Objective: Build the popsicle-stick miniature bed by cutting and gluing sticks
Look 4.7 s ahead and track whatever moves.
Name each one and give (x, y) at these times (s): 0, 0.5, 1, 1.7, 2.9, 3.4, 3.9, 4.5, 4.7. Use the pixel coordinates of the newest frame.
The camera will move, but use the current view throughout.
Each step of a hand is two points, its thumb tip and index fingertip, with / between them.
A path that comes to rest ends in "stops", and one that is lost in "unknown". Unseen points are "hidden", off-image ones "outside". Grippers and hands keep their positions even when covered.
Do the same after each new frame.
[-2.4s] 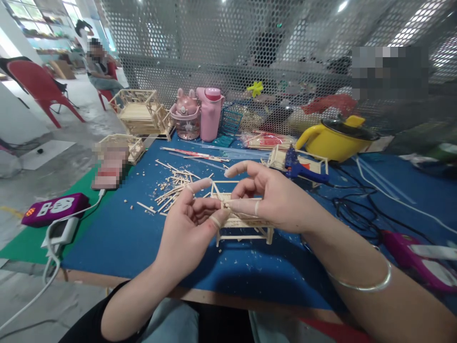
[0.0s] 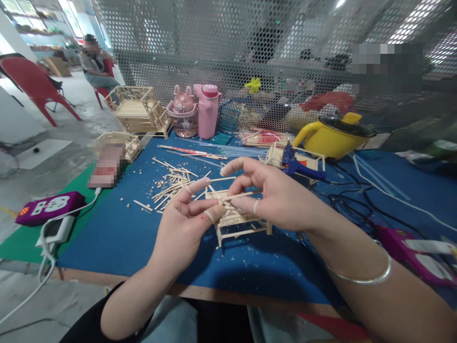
miniature wooden stick bed: (239, 212) (240, 212) (247, 210) (239, 199) (237, 201) (239, 208) stops
blue hot glue gun: (298, 165) (298, 165) (298, 165) (298, 165) hidden (314, 203) (298, 203) stops
left hand: (225, 205)/(210, 182) (226, 206)/(211, 182) (229, 192)/(214, 174) (222, 187)/(209, 167) (222, 190)/(211, 169) (224, 195)/(214, 172) stops
right hand: (233, 202)/(223, 177) (236, 204)/(220, 186) (290, 153)/(287, 153) (299, 189)/(297, 186) unknown

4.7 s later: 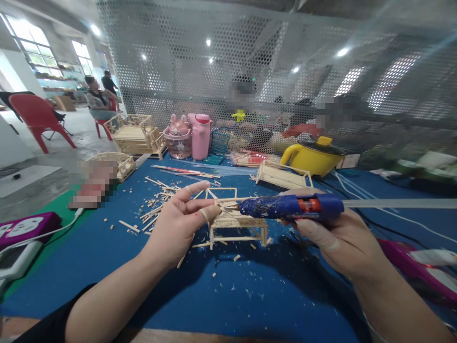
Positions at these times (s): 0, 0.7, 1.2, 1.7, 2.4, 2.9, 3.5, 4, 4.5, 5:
blue hot glue gun: (294, 208) (298, 207) (296, 208) (297, 207) (296, 204) (301, 204) (293, 207) (292, 210) (295, 212) (306, 201)
right hand: (293, 217)/(277, 197) (296, 217)/(282, 200) (295, 219)/(282, 201) (295, 217)/(283, 201) (294, 216)/(278, 199) (298, 215)/(285, 199) (290, 218)/(277, 197) (286, 219)/(277, 200) (288, 222)/(282, 200) (302, 213)/(293, 196)

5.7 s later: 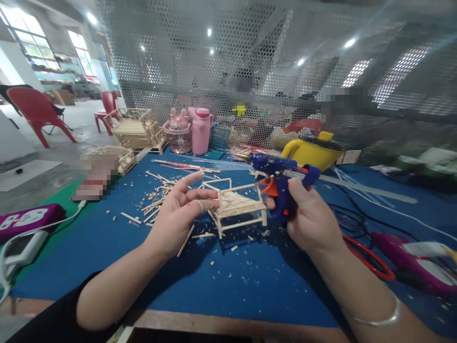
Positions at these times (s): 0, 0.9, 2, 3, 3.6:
miniature wooden stick bed: (234, 207) (233, 216) (241, 222) (229, 224) (239, 255)
blue hot glue gun: (283, 175) (297, 170) (302, 170) (300, 175) (291, 199)
left hand: (215, 200)/(204, 174) (217, 230)/(218, 219) (215, 207)/(220, 179) (207, 197)/(202, 173) (213, 204)/(212, 194)
right hand: (292, 173)/(271, 180) (307, 165)/(293, 173) (313, 163)/(298, 168) (304, 175)/(291, 178) (291, 209)/(278, 203)

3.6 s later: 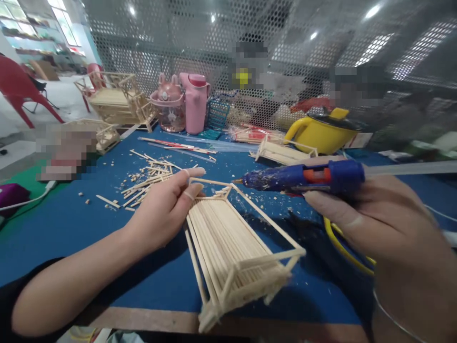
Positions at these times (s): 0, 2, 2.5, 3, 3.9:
miniature wooden stick bed: (232, 246) (235, 251) (234, 251) (230, 245) (229, 206)
blue hot glue gun: (306, 178) (289, 185) hidden hidden (273, 163)
left hand: (202, 186)/(204, 175) (203, 189)/(200, 168) (202, 189)/(200, 168) (200, 187)/(198, 168) (196, 176)/(197, 174)
right hand: (304, 191)/(285, 184) (287, 198)/(280, 197) unknown

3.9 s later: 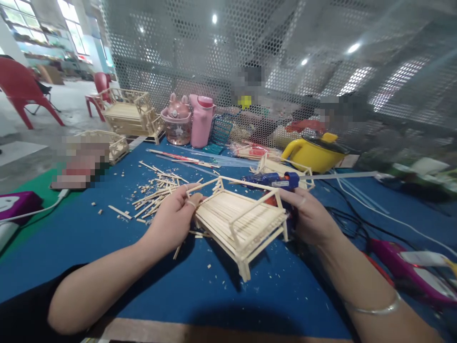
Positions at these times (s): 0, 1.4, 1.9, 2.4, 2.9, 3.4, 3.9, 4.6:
miniature wooden stick bed: (236, 221) (249, 219) (250, 222) (249, 222) (241, 222) (238, 219) (226, 186) (234, 191)
blue hot glue gun: (275, 183) (272, 181) (271, 183) (290, 172) (301, 165) (289, 166) (292, 168) (292, 168)
left hand: (208, 192)/(206, 189) (209, 190)/(207, 186) (209, 192)/(210, 189) (209, 190)/(209, 187) (214, 190)/(209, 185) (212, 190)/(206, 188) (200, 180)/(188, 186) (226, 206)/(218, 207)
right hand: (271, 189)/(269, 195) (272, 191)/(274, 189) (269, 190)/(266, 191) (287, 177)/(285, 180) (303, 170)/(296, 161) (296, 170)/(290, 156) (280, 167)/(272, 177) (259, 201)/(259, 177)

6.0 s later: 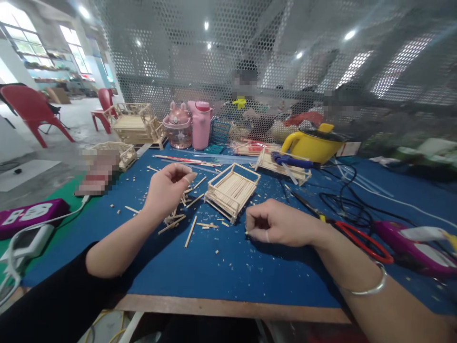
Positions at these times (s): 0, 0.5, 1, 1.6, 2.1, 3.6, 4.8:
miniature wooden stick bed: (232, 191) (232, 191) (229, 193) (237, 202) (233, 202) (231, 200) (229, 201)
short wooden stick piece: (247, 232) (251, 236) hidden hidden (228, 201) (231, 213) (225, 209)
left hand: (197, 174)/(192, 174) (202, 171)/(195, 181) (203, 203)/(210, 176) (217, 216)/(216, 186) (224, 204)/(217, 170) (211, 217)/(217, 174) (214, 218)/(222, 175)
right hand: (254, 235)/(255, 236) (258, 238)/(254, 240) (233, 181)/(235, 179) (238, 192)/(239, 194) (234, 200)/(228, 202) (235, 212)/(236, 215) (230, 207)/(233, 203)

